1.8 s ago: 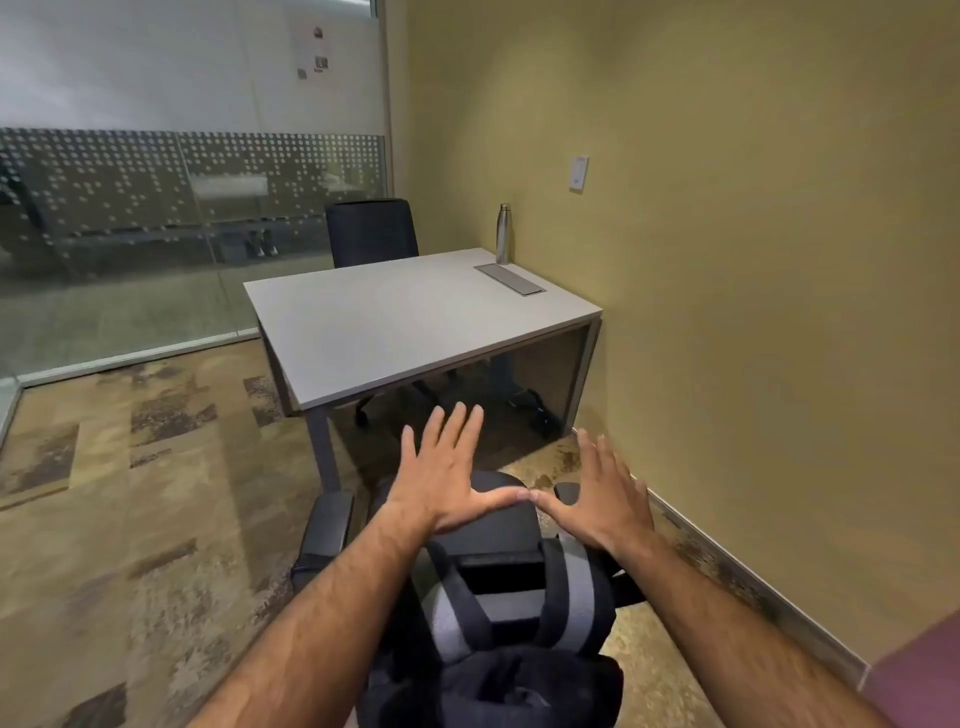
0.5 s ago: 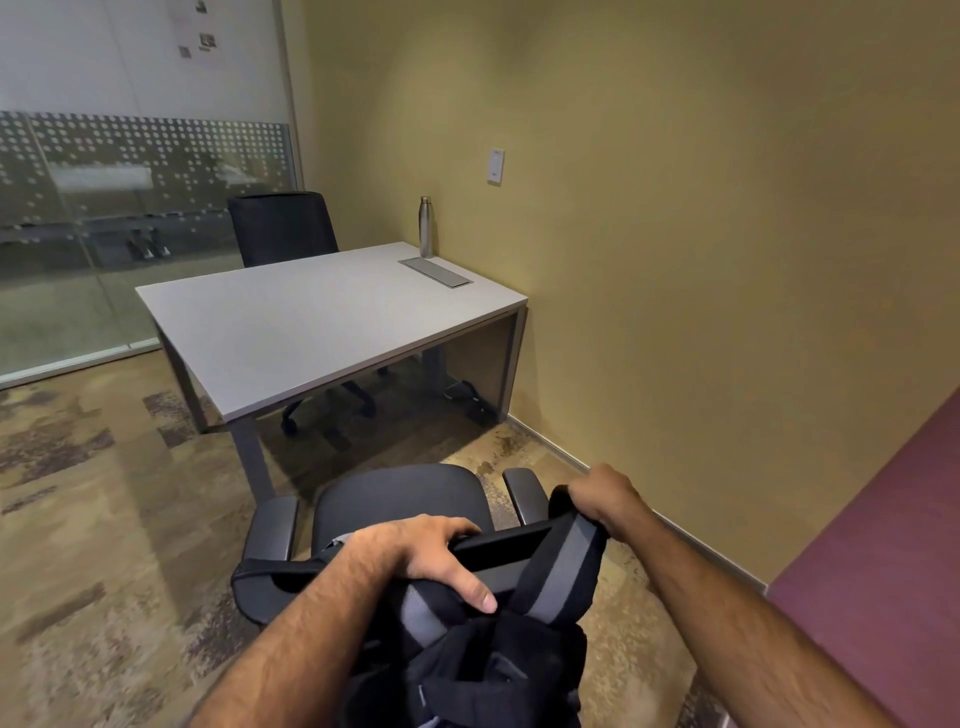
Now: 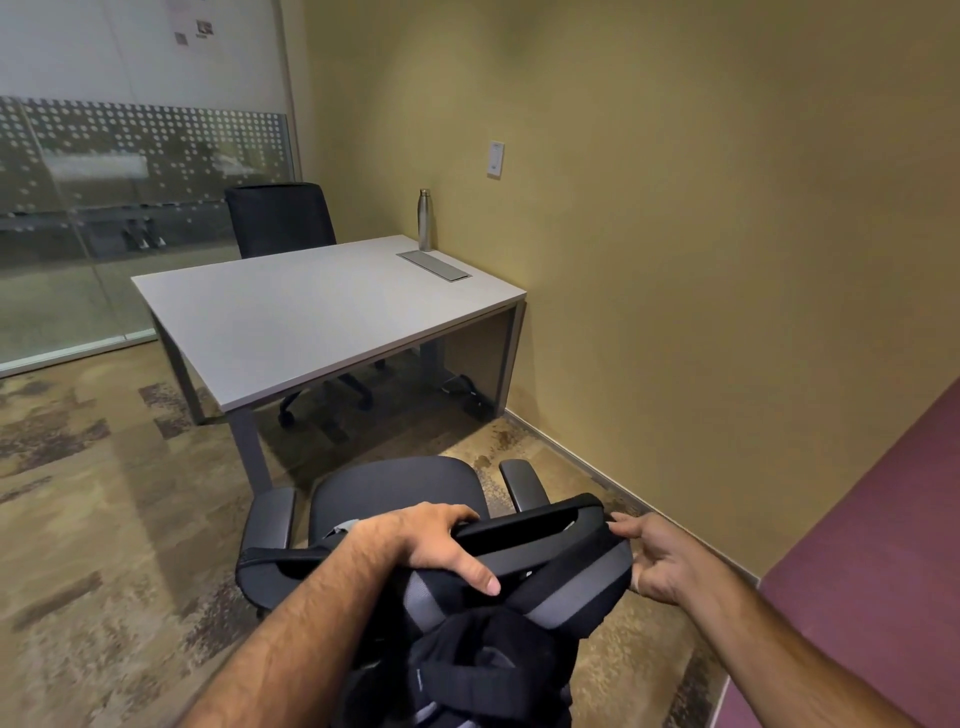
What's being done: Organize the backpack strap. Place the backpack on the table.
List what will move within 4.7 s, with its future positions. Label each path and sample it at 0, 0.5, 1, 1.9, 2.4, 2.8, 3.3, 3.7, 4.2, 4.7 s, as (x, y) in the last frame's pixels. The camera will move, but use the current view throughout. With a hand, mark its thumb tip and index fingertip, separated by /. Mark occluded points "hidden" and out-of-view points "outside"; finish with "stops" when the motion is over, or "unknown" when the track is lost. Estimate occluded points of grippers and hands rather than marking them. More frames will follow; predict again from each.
black backpack with gray straps: (480, 668) (459, 675) (405, 682) outside outside outside (694, 658) (772, 521) (764, 427) (779, 407)
left hand: (495, 590)/(485, 524) (490, 590)/(472, 522) (410, 526)/(365, 537) (289, 593)/(224, 605) (357, 675)/(301, 668) (468, 713)/(404, 684) (762, 617)/(674, 579) (802, 391)/(770, 427) (800, 330)/(761, 376) (775, 311)/(756, 327)
right hand: (610, 544)/(603, 532) (528, 598)/(509, 577) (525, 558)/(514, 565) (508, 574)/(508, 572) (523, 675)/(513, 661) (594, 631)/(605, 631) (717, 482)/(770, 491) (761, 354)/(786, 406) (761, 305)/(776, 335) (839, 427)/(830, 428)

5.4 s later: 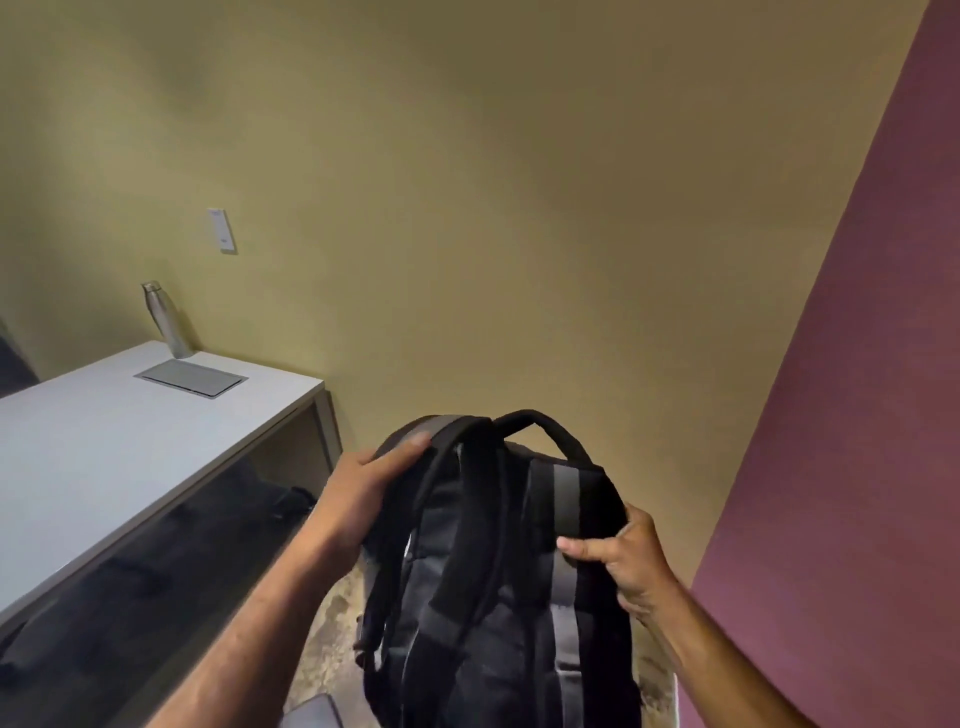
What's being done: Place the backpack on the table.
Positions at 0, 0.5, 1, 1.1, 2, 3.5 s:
black backpack with gray straps: (502, 585) (548, 528) (485, 452) (456, 431) (311, 325) (227, 300)
left hand: (437, 442)/(434, 477) (487, 479)/(448, 437) (431, 426)/(396, 417) (403, 399)/(369, 396) (259, 295)/(228, 297) (209, 276)/(189, 271)
right hand: (558, 556)/(567, 511) (602, 475)/(603, 423) (514, 403)/(516, 366) (478, 378)/(481, 344) (320, 282)/(318, 259) (233, 279)/(248, 273)

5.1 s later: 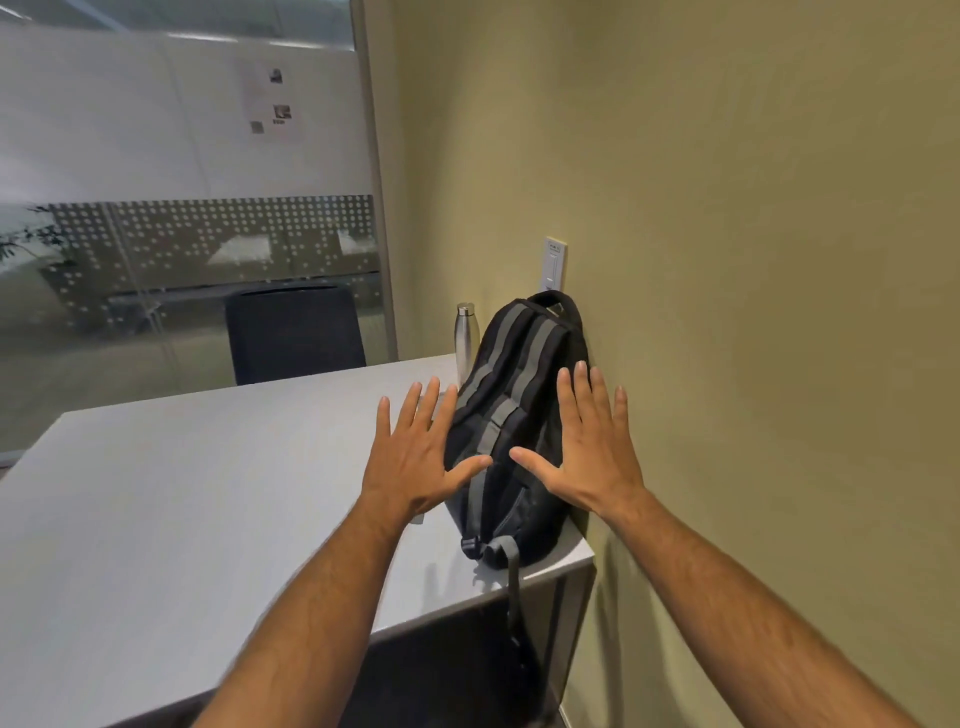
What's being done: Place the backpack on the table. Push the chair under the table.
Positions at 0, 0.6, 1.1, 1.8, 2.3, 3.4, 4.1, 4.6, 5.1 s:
left hand: (484, 466)/(449, 395) (350, 680)/(318, 543) outside unknown
right hand: (511, 458)/(564, 376) (421, 671)/(504, 528) outside unknown

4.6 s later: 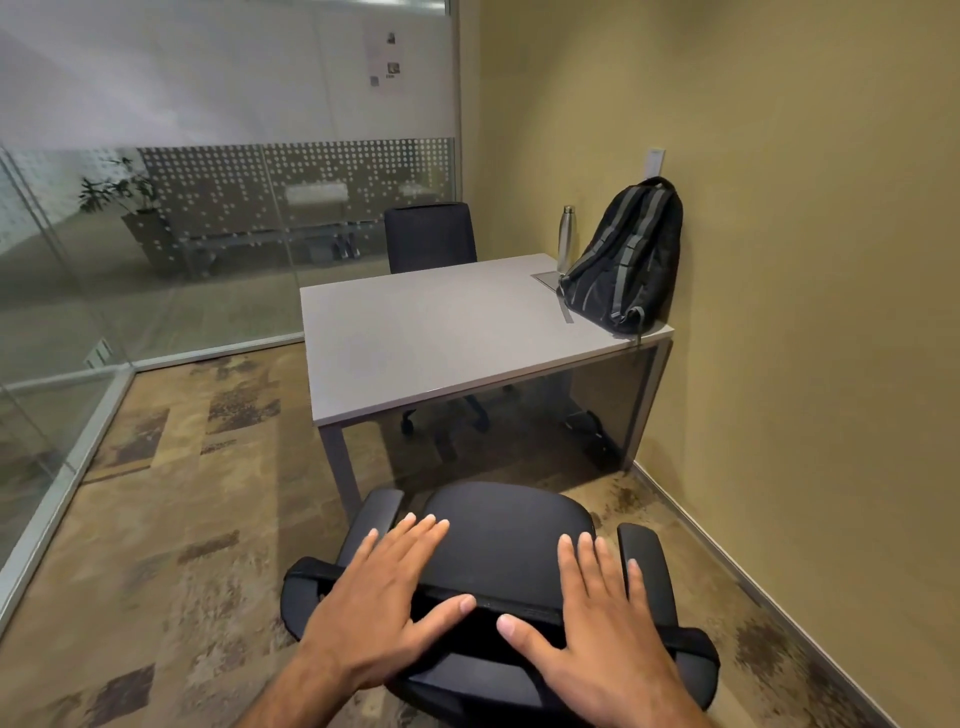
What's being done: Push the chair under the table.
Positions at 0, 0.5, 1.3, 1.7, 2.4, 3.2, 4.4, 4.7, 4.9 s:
black office chair with armrests: (495, 597) (595, 520) (644, 435) (676, 429) (670, 411) (598, 356) (576, 329) stops
left hand: (471, 596)/(449, 512) (590, 519)/(533, 465) (681, 423)/(602, 398) (713, 416)/(627, 391) (677, 392)/(590, 367) (607, 326)/(545, 314) (570, 302)/(518, 290) (572, 309)/(518, 296) (576, 316)/(518, 301)
right hand: (507, 613)/(566, 526) (615, 523)/(629, 457) (683, 438)/(666, 381) (707, 421)/(679, 370) (679, 395)/(659, 343) (608, 329)/(604, 293) (575, 301)/(572, 273) (576, 306)/(573, 276) (580, 313)/(576, 282)

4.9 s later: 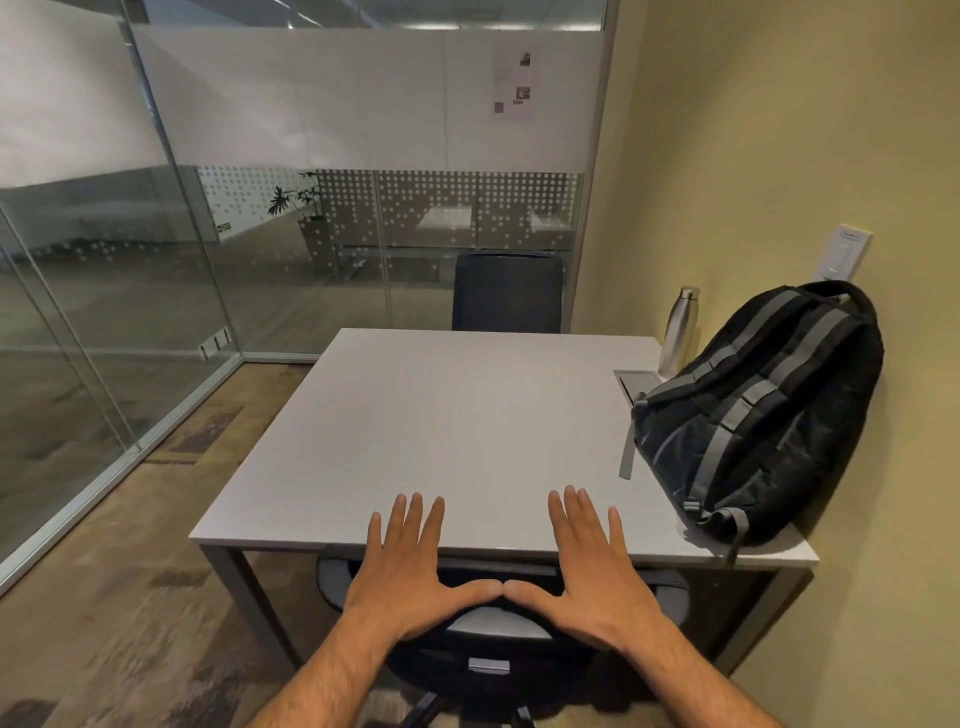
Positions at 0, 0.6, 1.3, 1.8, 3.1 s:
black office chair with armrests: (495, 627) (482, 690) (486, 665) (476, 612) (461, 570)
left hand: (499, 585)/(437, 492) (500, 661)/(420, 539) (517, 606)/(439, 515) (496, 549)/(431, 475) (453, 495)/(423, 444)
right hand: (505, 585)/(556, 486) (503, 671)/(557, 534) (530, 610)/(572, 496) (511, 545)/(560, 460) (488, 488)/(517, 439)

